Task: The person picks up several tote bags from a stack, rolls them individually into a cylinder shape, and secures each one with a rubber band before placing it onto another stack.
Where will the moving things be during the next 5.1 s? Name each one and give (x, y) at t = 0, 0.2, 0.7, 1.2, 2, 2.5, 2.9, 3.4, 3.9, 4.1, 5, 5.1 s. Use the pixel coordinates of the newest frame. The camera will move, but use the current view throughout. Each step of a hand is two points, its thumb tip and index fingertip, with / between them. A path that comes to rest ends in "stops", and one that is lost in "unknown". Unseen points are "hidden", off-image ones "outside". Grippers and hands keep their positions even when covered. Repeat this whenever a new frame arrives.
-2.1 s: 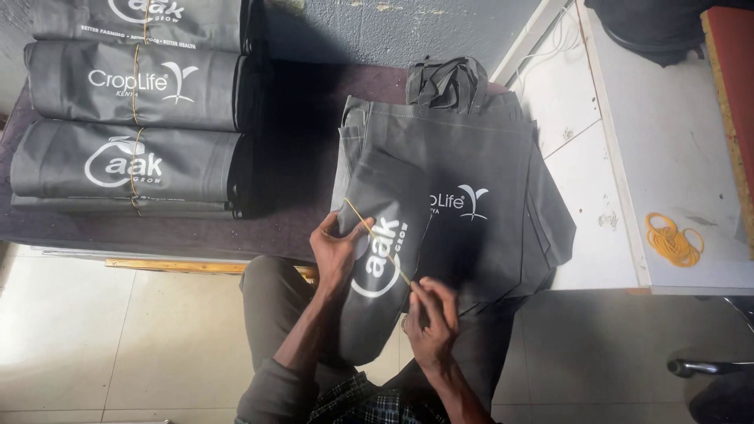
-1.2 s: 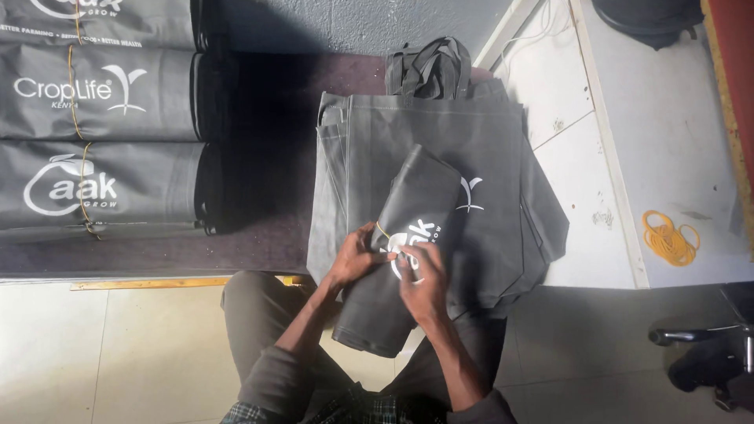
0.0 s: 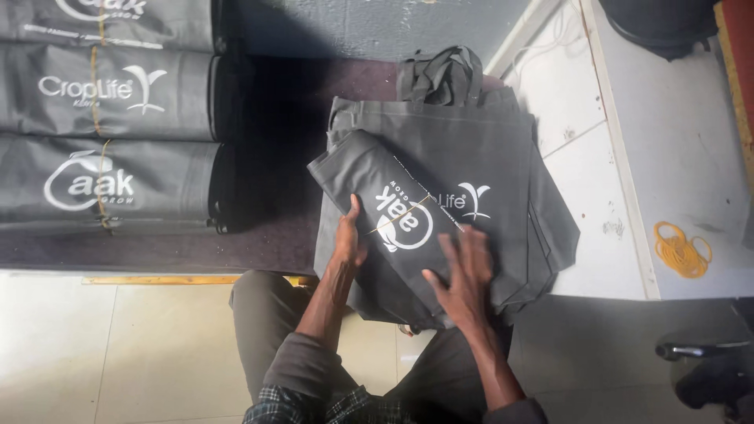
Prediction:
rolled bundle of grey tote bags: (395, 221) (404, 224) (247, 188) (81, 168) (77, 169) (67, 167) stops
yellow rubber band: (398, 214) (399, 218) (246, 187) (73, 168) (72, 159) (57, 169) stops
bunch of grey printed tote bags: (465, 194) (465, 194) (465, 194) (465, 194) (465, 194) (465, 194) (437, 207) (450, 205) (451, 205) (456, 205) stops
left hand: (354, 193)/(354, 209) (342, 203)/(375, 198) (150, 187)/(185, 185) (14, 185)/(38, 221) (57, 144)/(13, 124) (291, 239)/(296, 230) (374, 262)/(364, 262) (387, 269)/(377, 254) (379, 272)/(375, 266) (349, 258)/(348, 246) (368, 281)/(361, 278) (366, 279)/(360, 277)
right hand: (427, 269)/(451, 235) (466, 276)/(487, 257) (361, 236)/(367, 209) (180, 170)/(205, 132) (138, 182)/(124, 142) (414, 262)/(422, 234) (414, 289)/(431, 248) (475, 271)/(467, 247) (420, 294)/(414, 267) (455, 288)/(445, 267) (412, 300)/(399, 259) (423, 295)/(411, 255)

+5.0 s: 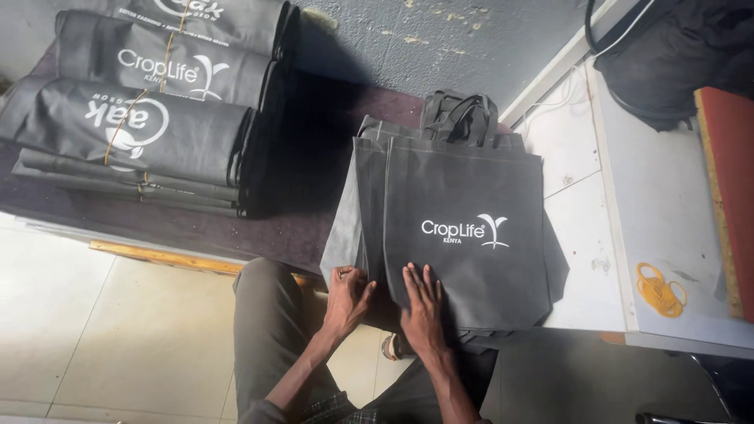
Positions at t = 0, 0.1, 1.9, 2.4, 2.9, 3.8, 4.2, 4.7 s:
bunch of grey printed tote bags: (462, 233) (462, 232) (417, 221) (393, 195) (391, 209) (409, 238) (440, 229) (456, 225)
left hand: (374, 283)/(367, 281) (372, 282)/(366, 281) (365, 302)/(370, 279) (368, 298)/(375, 279) (340, 296)/(347, 264) (325, 282)/(335, 274) (360, 282)/(364, 261) (371, 269)/(374, 251)

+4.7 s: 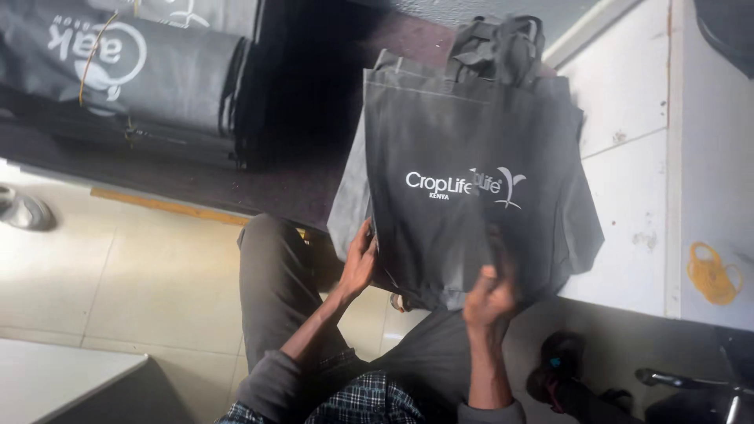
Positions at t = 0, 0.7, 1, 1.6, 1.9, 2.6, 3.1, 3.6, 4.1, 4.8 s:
bunch of grey printed tote bags: (477, 186) (484, 191) (479, 191) (474, 192) (470, 191) (472, 189) (465, 190) (467, 192) (636, 179) (465, 186)
left hand: (378, 232)/(383, 211) (400, 241)/(392, 207) (397, 235)/(403, 209) (388, 235)/(380, 234) (408, 236)/(403, 235) (360, 224)/(356, 222) (383, 235)/(382, 227) (396, 242)/(394, 230) (383, 234)/(379, 210) (393, 234)/(388, 228)
right hand: (492, 264)/(494, 238) (432, 267)/(416, 254) (458, 257)/(450, 263) (437, 257)/(414, 238) (410, 257)/(408, 234) (457, 245)/(442, 227) (439, 249)/(429, 230) (463, 254)/(473, 229) (748, 270)/outside (419, 263)/(424, 244)

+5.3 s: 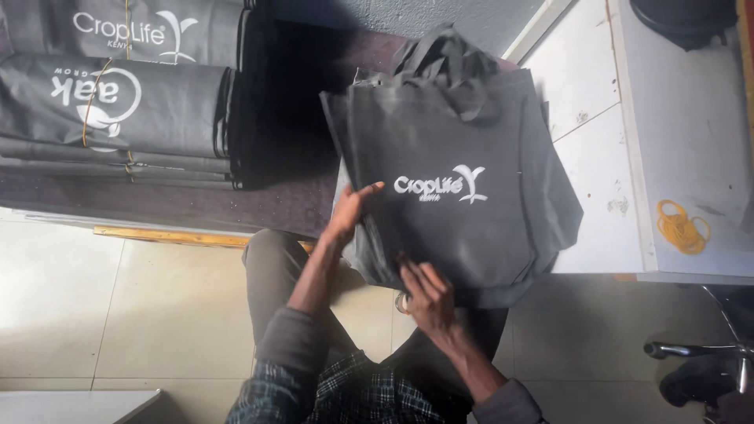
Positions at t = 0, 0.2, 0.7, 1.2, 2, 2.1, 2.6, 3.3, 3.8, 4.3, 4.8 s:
bunch of grey printed tote bags: (438, 188) (435, 198) (429, 193) (436, 184) (440, 185) (440, 184) (435, 187) (435, 203) (444, 195) (450, 210) (519, 251)
left hand: (397, 180)/(378, 176) (377, 185)/(366, 173) (386, 155)/(363, 136) (378, 149)/(372, 136) (374, 126)/(375, 133) (377, 127)/(375, 135) (394, 171)/(430, 162) (410, 302)/(415, 302) (428, 221)/(416, 155) (445, 216)/(428, 186) (498, 270)/(513, 232)
right hand: (417, 277)/(395, 262) (420, 256)/(406, 244) (505, 162)/(529, 156) (496, 164)/(515, 144) (537, 174)/(497, 163) (528, 177)/(504, 166) (455, 171)/(453, 145) (465, 211)/(457, 209) (475, 231)/(474, 198) (464, 217)/(468, 229) (531, 250)/(532, 238)

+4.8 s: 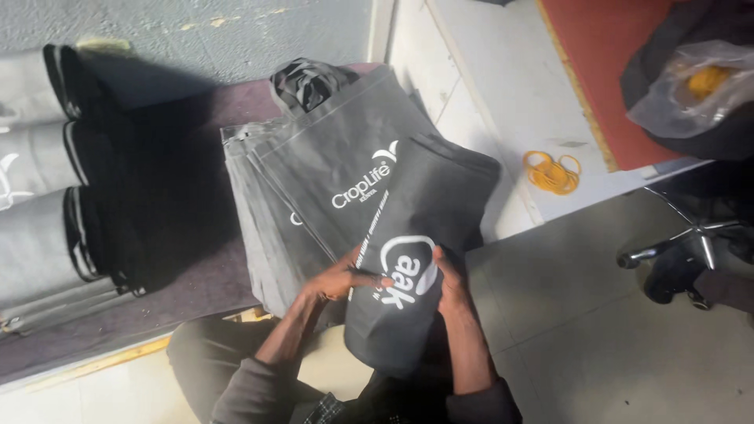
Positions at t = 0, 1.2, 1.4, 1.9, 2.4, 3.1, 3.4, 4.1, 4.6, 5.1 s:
bunch of grey printed tote bags: (415, 253) (547, 275) (446, 260) (361, 307) (360, 305) (389, 287) (368, 289) (335, 308) (329, 319) (382, 301)
yellow rubber band: hidden (511, 119) hidden hidden hidden (305, 303) (255, 260) (192, 291) hidden hidden
left hand: (390, 286)/(397, 240) (500, 111)/(494, 110) (406, 183)/(399, 159) (341, 239)/(329, 238) (338, 257)/(326, 246) (306, 319)/(325, 305) (239, 278)/(276, 225) (213, 314)/(232, 193) (282, 220)/(318, 220) (325, 309)/(333, 308)
right hand: (429, 246)/(431, 231) (553, 297)/(559, 282) (456, 263)/(462, 248) (373, 296)/(367, 275) (369, 291)/(372, 263) (395, 272)/(395, 242) (372, 276)/(368, 260) (364, 294)/(315, 280) (341, 304)/(325, 281) (383, 292)/(381, 250)

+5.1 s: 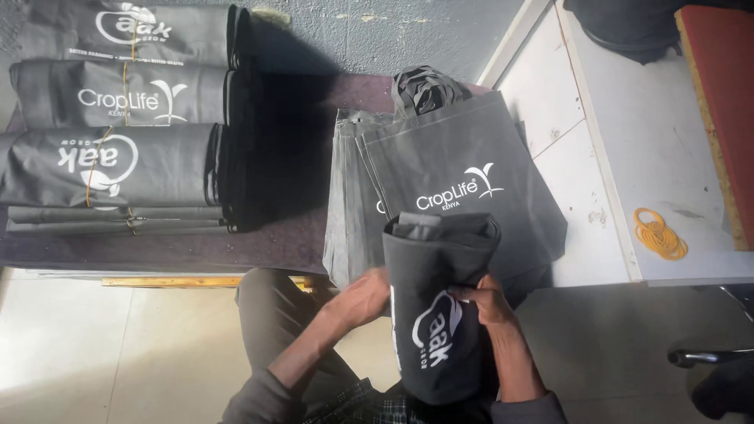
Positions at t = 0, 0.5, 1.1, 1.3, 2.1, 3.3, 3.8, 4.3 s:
bunch of grey printed tote bags: (438, 306) (427, 315) (410, 287) (405, 289) (450, 266) (396, 249) (378, 223) (221, 117)
yellow rubber band: hidden hidden (348, 207) (363, 219) (452, 251) (407, 246) (389, 226) (218, 116)
left hand: (406, 291)/(410, 292) (372, 249)/(361, 260) (355, 200)/(364, 210) (370, 214)/(373, 214) (417, 291)/(390, 248) (347, 231)/(351, 223) (332, 227)/(335, 216) (122, 122)/(32, 107)
right hand: (443, 298)/(451, 259) (438, 302)/(436, 273) (431, 292)/(423, 277) (422, 291)/(413, 277) (470, 244)/(475, 236) (449, 276)/(445, 257) (453, 252)/(462, 234) (337, 162)/(371, 129)

